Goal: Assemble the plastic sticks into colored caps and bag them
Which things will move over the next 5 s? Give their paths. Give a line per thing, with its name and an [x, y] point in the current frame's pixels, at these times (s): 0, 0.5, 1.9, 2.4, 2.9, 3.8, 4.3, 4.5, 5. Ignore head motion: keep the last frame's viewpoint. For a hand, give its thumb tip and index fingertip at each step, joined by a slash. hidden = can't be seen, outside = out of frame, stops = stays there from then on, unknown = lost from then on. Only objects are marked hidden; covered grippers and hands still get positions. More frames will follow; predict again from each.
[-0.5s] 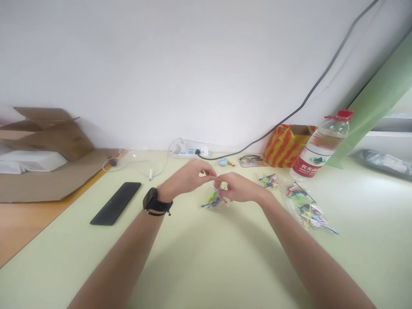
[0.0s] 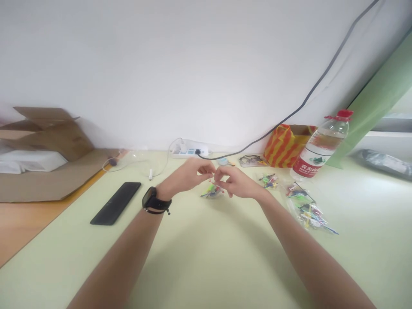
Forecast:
clear bag of colored sticks and caps: [214, 190] [213, 191] [214, 213] [219, 221] [220, 220] [215, 207] [209, 200] [211, 201] [212, 207]
left hand: [214, 174]/[217, 178] [213, 174]/[212, 174] [220, 196]/[213, 198] [219, 206]/[207, 212] [214, 202]/[212, 202] [208, 193]/[206, 190] [198, 185]/[197, 182] [201, 187]/[201, 185] [206, 190]/[205, 190]
right hand: [218, 185]/[217, 184] [216, 183]/[217, 183] [222, 202]/[221, 192] [232, 194]/[227, 203] [233, 193]/[227, 197] [228, 197]/[227, 203] [225, 204]/[227, 211] [228, 199]/[225, 198] [229, 197]/[229, 203]

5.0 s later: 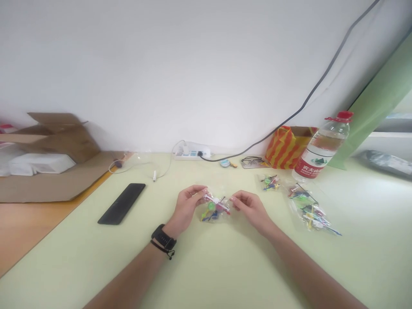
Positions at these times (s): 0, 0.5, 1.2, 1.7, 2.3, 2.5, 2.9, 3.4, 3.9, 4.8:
clear bag of colored sticks and caps: [215, 207] [219, 222] [222, 221] [220, 224] [221, 226] [220, 223] [220, 220] [219, 216] [221, 216] [221, 211]
left hand: [208, 190]/[208, 190] [217, 199]/[217, 198] [210, 195]/[213, 194] [217, 198]/[218, 199] [218, 203]/[218, 202] [217, 202]/[216, 201] [214, 200]/[213, 200] [212, 197]/[214, 194] stops

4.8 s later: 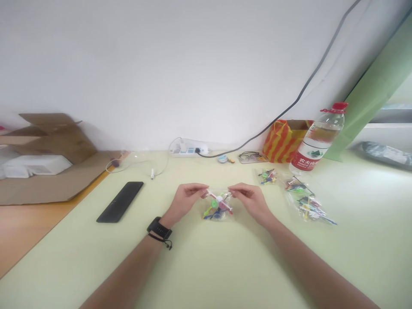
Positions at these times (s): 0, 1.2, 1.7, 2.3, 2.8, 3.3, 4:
clear bag of colored sticks and caps: [218, 205] [219, 220] [224, 224] [223, 221] [222, 209] [220, 202] [274, 184]
left hand: [207, 191]/[209, 189] [218, 203]/[217, 207] [218, 205]/[213, 211] [216, 202]/[212, 207] [209, 191]/[209, 196] [196, 179]/[202, 188] [205, 186]/[209, 191]
right hand: [231, 192]/[228, 191] [225, 203]/[238, 211] [229, 207]/[251, 207] [228, 204]/[240, 210] [233, 194]/[232, 198] [219, 221]/[218, 231] [250, 197]/[250, 199]

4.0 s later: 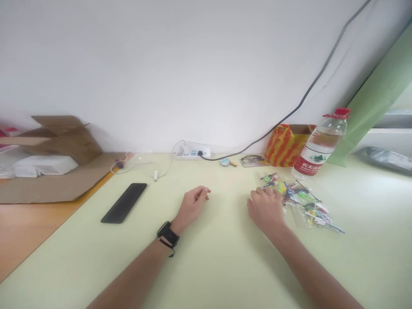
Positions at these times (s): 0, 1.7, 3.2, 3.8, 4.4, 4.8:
clear plastic bag for sticks and caps: [269, 179] [269, 179] [269, 179] [269, 179] [269, 179] [251, 179]
left hand: [208, 189]/[211, 194] [247, 247]/[246, 226] [231, 215]/[234, 236] [193, 146]/[190, 164] [182, 154]/[183, 153] [199, 181]/[199, 182]
right hand: [253, 201]/[252, 203] [208, 264]/[197, 231] [230, 218]/[212, 237] [246, 158]/[245, 165] [276, 168]/[283, 174] [249, 173]/[250, 173]

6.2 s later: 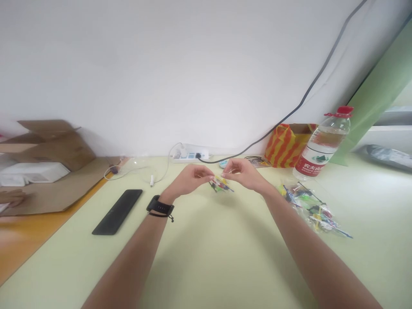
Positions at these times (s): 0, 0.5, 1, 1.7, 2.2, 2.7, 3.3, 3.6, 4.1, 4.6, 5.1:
clear plastic bag for sticks and caps: [219, 183] [218, 182] [212, 154] hidden hidden hidden hidden hidden hidden hidden hidden
black plastic stick: hidden hidden [211, 191] [208, 188] [206, 184] [201, 184] [214, 186] stops
black cap: hidden hidden [213, 192] [202, 186] [205, 186] [199, 185] [199, 190] [198, 189] hidden hidden hidden
green plastic stick: hidden hidden [218, 200] [218, 200] [218, 200] [218, 200] [218, 200] [211, 198] [206, 191] [219, 185] [218, 185]
green cap: hidden hidden [220, 200] [220, 200] [220, 200] [220, 200] [220, 200] [215, 199] [204, 192] [198, 193] [202, 192]
blue plastic stick: hidden hidden [235, 196] [235, 196] [235, 196] [235, 196] [235, 196] [235, 196] [235, 196] [235, 196] [222, 189]
blue cap: hidden hidden [232, 197] [232, 197] [232, 197] [232, 197] [232, 197] [232, 197] [232, 197] [232, 197] [224, 191]
left hand: [216, 177]/[216, 180] [213, 171]/[211, 172] [193, 157]/[193, 160] [209, 189]/[208, 188] [206, 182]/[205, 183] [200, 186]/[199, 184] [202, 193]/[201, 192] [196, 187]/[199, 184] [206, 195]/[204, 194] stops
right hand: [221, 176]/[226, 174] [224, 168]/[225, 163] [235, 160]/[235, 160] [228, 164]/[229, 155] [213, 182]/[211, 180] [201, 187]/[200, 184] [219, 192]/[215, 189] [219, 199]/[217, 199] [207, 192]/[207, 191] [223, 190]/[222, 188] [227, 191]/[226, 191]

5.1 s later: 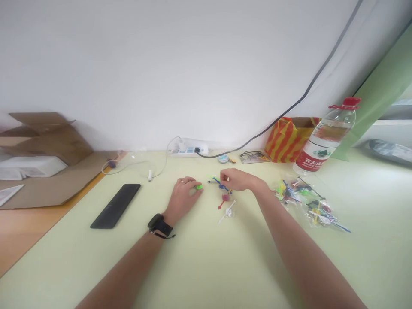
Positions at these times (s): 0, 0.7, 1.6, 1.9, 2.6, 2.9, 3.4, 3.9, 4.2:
blue plastic stick: [221, 184] [200, 178] [213, 180] stops
blue cap: [222, 186] hidden [196, 196] [192, 192] stops
red plastic stick: [223, 203] [223, 203] [223, 203] [223, 202] [214, 171] [205, 182] [202, 185] [212, 180] [214, 181]
red cap: [225, 197] [225, 197] [225, 197] [225, 197] [217, 175] [204, 182] [200, 188] [198, 194] [195, 188]
left hand: [201, 189]/[202, 187] [198, 183]/[201, 179] [196, 197]/[194, 197] [191, 194]/[192, 190] [191, 191]/[201, 184] [199, 190]/[203, 179] [201, 190]/[202, 190] [200, 196]/[202, 196] [197, 190]/[200, 185]
right hand: [225, 186]/[225, 186] [198, 180]/[198, 177] [218, 183]/[213, 179] [225, 198]/[223, 194] [213, 178]/[215, 172] [197, 189]/[203, 181] [201, 186]/[201, 185] [229, 186]/[223, 185] [241, 187]/[233, 187]

